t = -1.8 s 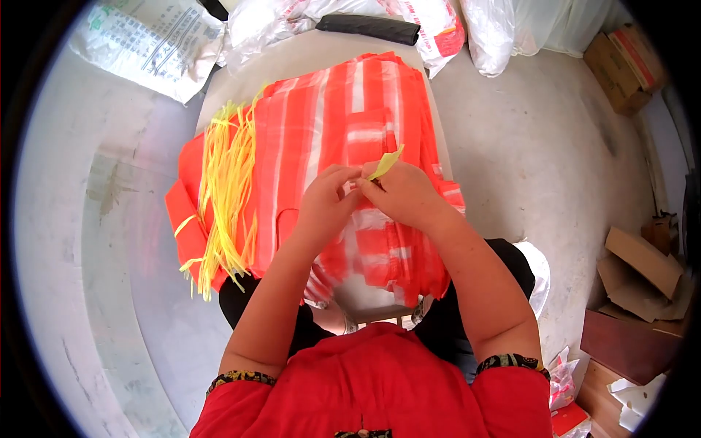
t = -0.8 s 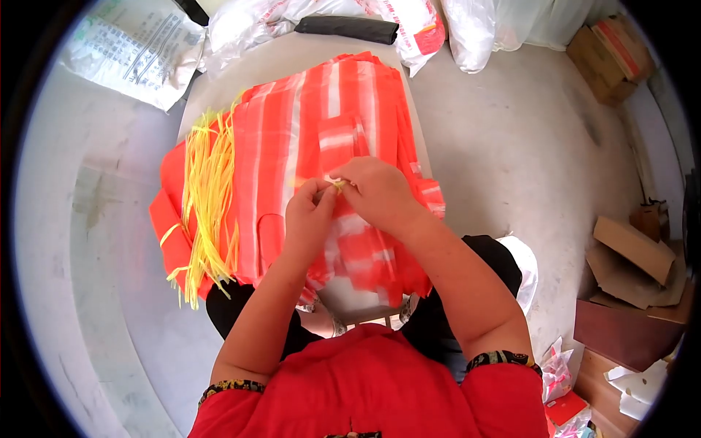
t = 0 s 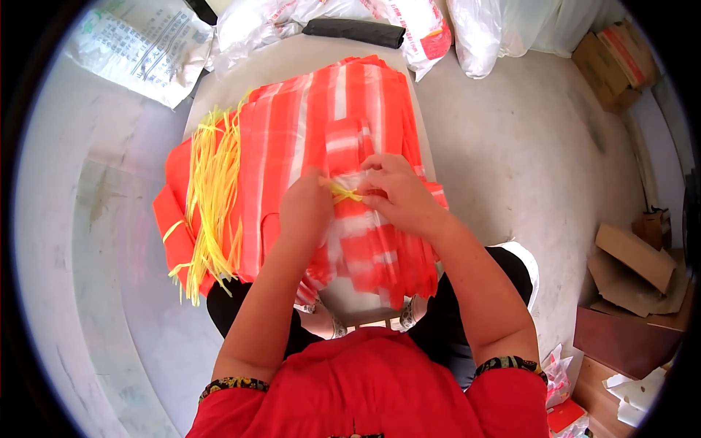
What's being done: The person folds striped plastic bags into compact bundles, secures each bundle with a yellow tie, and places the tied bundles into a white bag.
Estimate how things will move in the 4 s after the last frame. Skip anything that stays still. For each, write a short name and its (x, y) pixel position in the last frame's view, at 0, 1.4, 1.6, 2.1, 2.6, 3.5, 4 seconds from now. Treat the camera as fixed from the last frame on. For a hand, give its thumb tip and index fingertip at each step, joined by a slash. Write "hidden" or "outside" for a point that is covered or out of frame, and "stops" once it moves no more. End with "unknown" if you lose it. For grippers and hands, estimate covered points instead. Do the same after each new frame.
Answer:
red-and-white striped bag bundle: (357, 200) (376, 219) (373, 218) (369, 208) (387, 216) (584, 254) (495, 318)
yellow plastic tie: (345, 194) (359, 206) (354, 211) (366, 200) (372, 205) (589, 242) (497, 313)
left hand: (323, 184)/(319, 174) (370, 270)/(369, 259) (372, 270)/(374, 265) (364, 265)/(373, 261) (402, 277)/(413, 271) (332, 335)/(325, 331) (328, 336)/(320, 331)
right hand: (367, 194)/(363, 182) (374, 220)/(363, 192) (360, 232)/(350, 198) (365, 160)/(360, 156) (393, 234)/(393, 192) (580, 283)/(596, 250) (484, 332)/(497, 315)

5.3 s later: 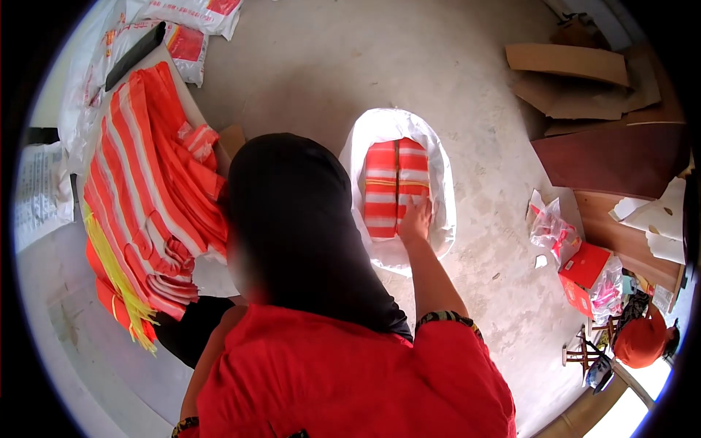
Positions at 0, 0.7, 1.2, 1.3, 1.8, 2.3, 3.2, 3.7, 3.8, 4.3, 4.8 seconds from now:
red-and-white striped bag bundle: (140, 181) (140, 181) (140, 181) (140, 181) (140, 181) (146, 190) (141, 173) (134, 185) (134, 190) (126, 216) (127, 204)
left hand: (256, 318)/(253, 317) (264, 314)/(260, 310) (269, 307)/(265, 305) (265, 308)/(263, 307) (260, 313)/(264, 310) (265, 311)/(269, 309) (101, 250)/(104, 238) (118, 272)/(108, 256) (122, 282)/(113, 262) (132, 298)/(132, 285) (116, 282)/(123, 278)
right hand: (408, 213)/(412, 193) (396, 218)/(404, 200) (368, 146)/(369, 138) (343, 123)/(339, 119) (156, 256)/(147, 254) (141, 235)/(142, 231) (138, 207)/(137, 209) (134, 238)/(133, 233) (145, 249)/(141, 244) (146, 321)/(136, 325) (117, 275)/(109, 261)

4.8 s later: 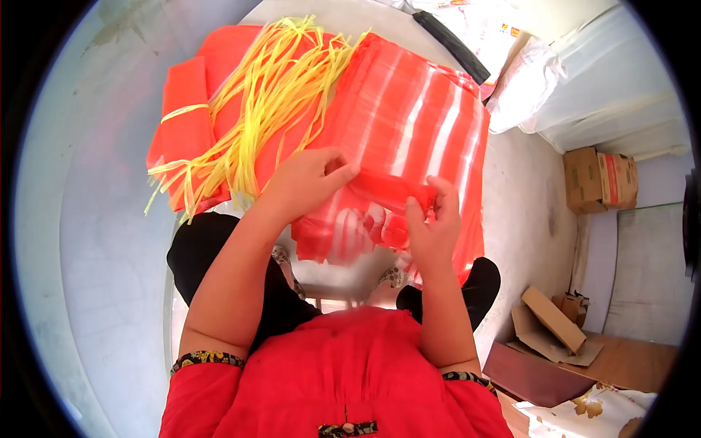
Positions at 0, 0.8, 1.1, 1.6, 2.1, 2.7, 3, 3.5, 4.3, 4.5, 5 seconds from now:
left hand: (351, 168)/(341, 170) (384, 208)/(394, 202) (384, 211)/(396, 205) (399, 203)/(394, 200) (399, 197)/(387, 196) (398, 209)/(394, 205) (385, 217)/(398, 212) (384, 218)/(391, 213) (386, 217)/(399, 213) (395, 218)/(407, 211) (403, 203)/(400, 195)
right hand: (410, 200)/(421, 182) (427, 214)/(432, 196) (414, 241)/(409, 232) (483, 214)/(479, 202) (488, 209)/(485, 197) (446, 272)/(472, 246) (462, 257)/(475, 226) (432, 199)/(426, 181) (414, 195)/(419, 180) (410, 195)/(415, 181) (432, 202)/(430, 189)

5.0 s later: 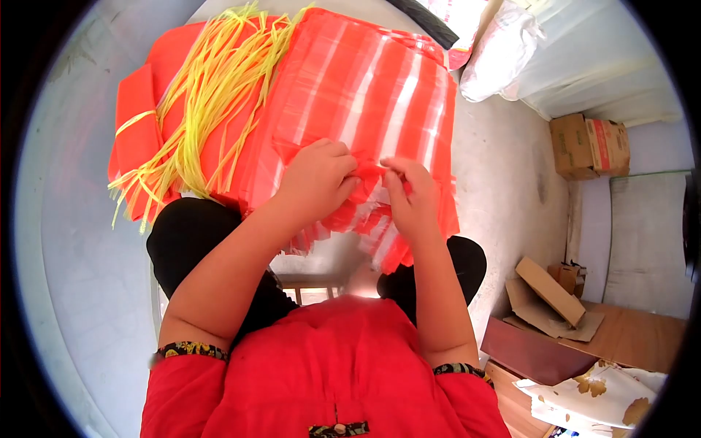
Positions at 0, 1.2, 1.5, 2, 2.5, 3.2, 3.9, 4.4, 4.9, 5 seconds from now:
red-and-white striped bag bundle: (367, 107) (357, 99) (353, 109) (350, 121) (359, 133) (356, 142) (361, 159) (365, 161) (359, 162) (358, 162)
left hand: (351, 182)/(346, 174) (327, 172)/(341, 160) (311, 177)/(313, 166) (291, 158)/(291, 133) (289, 166)/(288, 153) (268, 171)/(282, 159) (288, 126)/(283, 125) (285, 133)/(272, 136) (302, 145)/(298, 132) (313, 168)/(319, 146)
right hand: (386, 178)/(382, 162) (376, 191)/(368, 169) (387, 190)/(387, 190) (383, 167)/(388, 173) (395, 217)/(394, 191) (432, 212)/(426, 199) (439, 180)/(442, 165) (439, 175)/(442, 164) (381, 215)/(384, 173) (379, 212)/(382, 168)

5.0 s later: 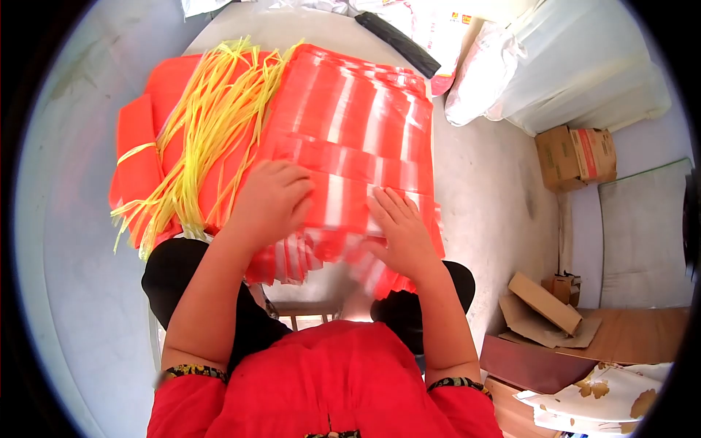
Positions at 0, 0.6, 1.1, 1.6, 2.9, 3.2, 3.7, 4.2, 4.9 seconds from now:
red-and-white striped bag bundle: (346, 197) (344, 191) (343, 180) (351, 176) (317, 167) (317, 167) (323, 168) (332, 171) (316, 180)
left hand: (305, 205)/(310, 184) (284, 214)/(301, 182) (324, 189)/(340, 159) (299, 194)/(304, 171) (297, 200)/(311, 169) (295, 201)/(313, 173) (300, 204)/(316, 178) (300, 203)/(313, 178) (271, 204)/(278, 189)
right hand: (368, 242)/(368, 202) (399, 233)/(388, 200) (348, 205)/(346, 164) (429, 192)/(418, 168) (313, 213)/(318, 202) (332, 200)/(339, 194) (356, 161)/(371, 130) (384, 159)/(400, 131) (308, 185)/(349, 137)

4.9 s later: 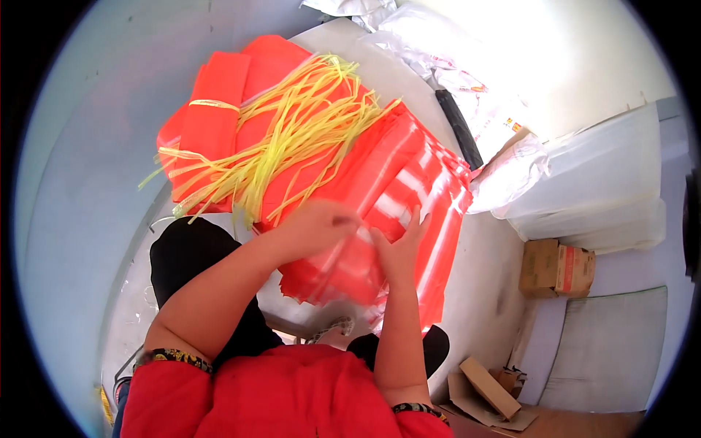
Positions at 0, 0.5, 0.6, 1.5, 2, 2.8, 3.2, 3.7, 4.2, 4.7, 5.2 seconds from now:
yellow plastic tie: hidden hidden hidden (367, 186) (368, 192) (396, 221) (395, 198) (384, 201) (377, 217) (383, 218) (380, 227)
left hand: (350, 234)/(355, 223) (297, 206)/(286, 200) (297, 204)/(287, 198) (368, 223)/(370, 211) (359, 226)/(369, 203) (364, 232)/(375, 213) (363, 202)/(371, 192) (359, 210)/(354, 207) (378, 219)/(385, 208) (373, 221)/(372, 215) (372, 221)/(372, 218)
right hand: (373, 229)/(419, 206) (375, 230)/(426, 206) (375, 230)/(426, 208) (395, 233)/(416, 222) (401, 255)/(409, 237) (405, 229)/(397, 218) (389, 220)/(386, 204) (374, 223)/(377, 207) (375, 221)/(371, 217) (386, 229)/(388, 213) (380, 234)/(378, 228)

